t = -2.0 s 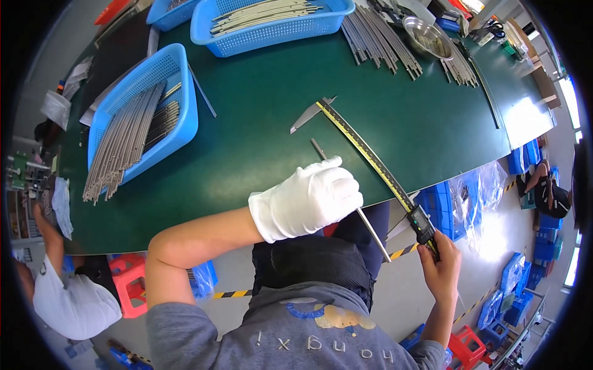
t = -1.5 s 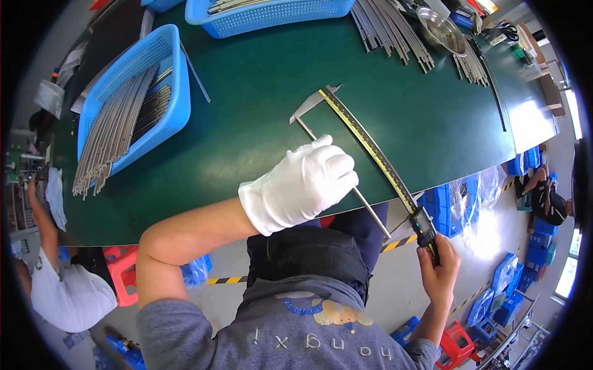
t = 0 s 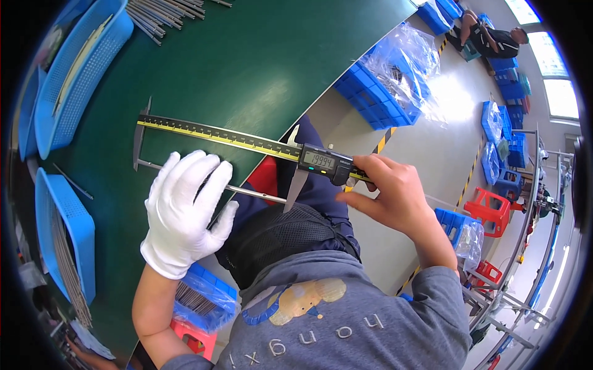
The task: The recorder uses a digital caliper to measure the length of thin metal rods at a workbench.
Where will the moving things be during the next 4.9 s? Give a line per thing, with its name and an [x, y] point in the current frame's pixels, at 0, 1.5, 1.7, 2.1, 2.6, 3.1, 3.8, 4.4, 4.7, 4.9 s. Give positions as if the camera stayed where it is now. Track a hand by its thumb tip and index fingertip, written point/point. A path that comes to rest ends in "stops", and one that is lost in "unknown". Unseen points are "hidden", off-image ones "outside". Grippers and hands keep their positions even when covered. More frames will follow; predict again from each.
digital caliper with black and yellow scale: [255, 143] [231, 151] [228, 146] [223, 155] [252, 134] [252, 125] [261, 130] [247, 141] [245, 148] [246, 150]
thin metal rod: hidden hidden hidden hidden [200, 201] [224, 177] [214, 178] [208, 189] [206, 191] [204, 193]
left hand: [223, 203]/[228, 169] [52, 90]/[48, 102] unknown
right hand: [343, 195]/[353, 165] [305, 188]/[317, 174] [303, 183]/[311, 163] [305, 186]/[313, 165] [349, 180]/[352, 156] [358, 176]/[361, 153] [360, 183]/[362, 156] [349, 191]/[359, 166] [342, 193]/[354, 168] [339, 197]/[350, 168]

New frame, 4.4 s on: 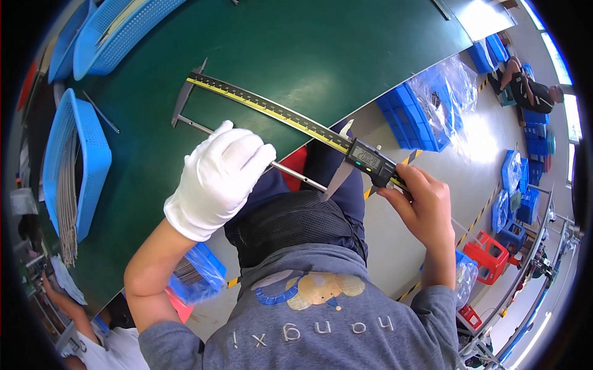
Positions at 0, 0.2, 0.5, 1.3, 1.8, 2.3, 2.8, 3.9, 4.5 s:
digital caliper with black and yellow scale: [296, 120] [292, 126] [294, 129] [291, 129] [286, 128] [299, 120] [302, 118] [288, 130] [291, 133]
left hand: [255, 167]/[267, 150] [252, 170]/[267, 148] [259, 178]/[273, 147] [255, 173]/[270, 147] [260, 172]/[275, 154] [287, 186]/[297, 170] [290, 185]/[298, 170] [269, 176]/[290, 158] [265, 174]/[287, 157]
right hand: [379, 193]/[393, 172] [372, 192]/[388, 173] [368, 196]/[384, 172] [364, 199]/[379, 169] [367, 193]/[378, 165] [381, 194]/[385, 167] [385, 195]/[387, 171] [365, 198]/[379, 178] [364, 205]/[377, 176]

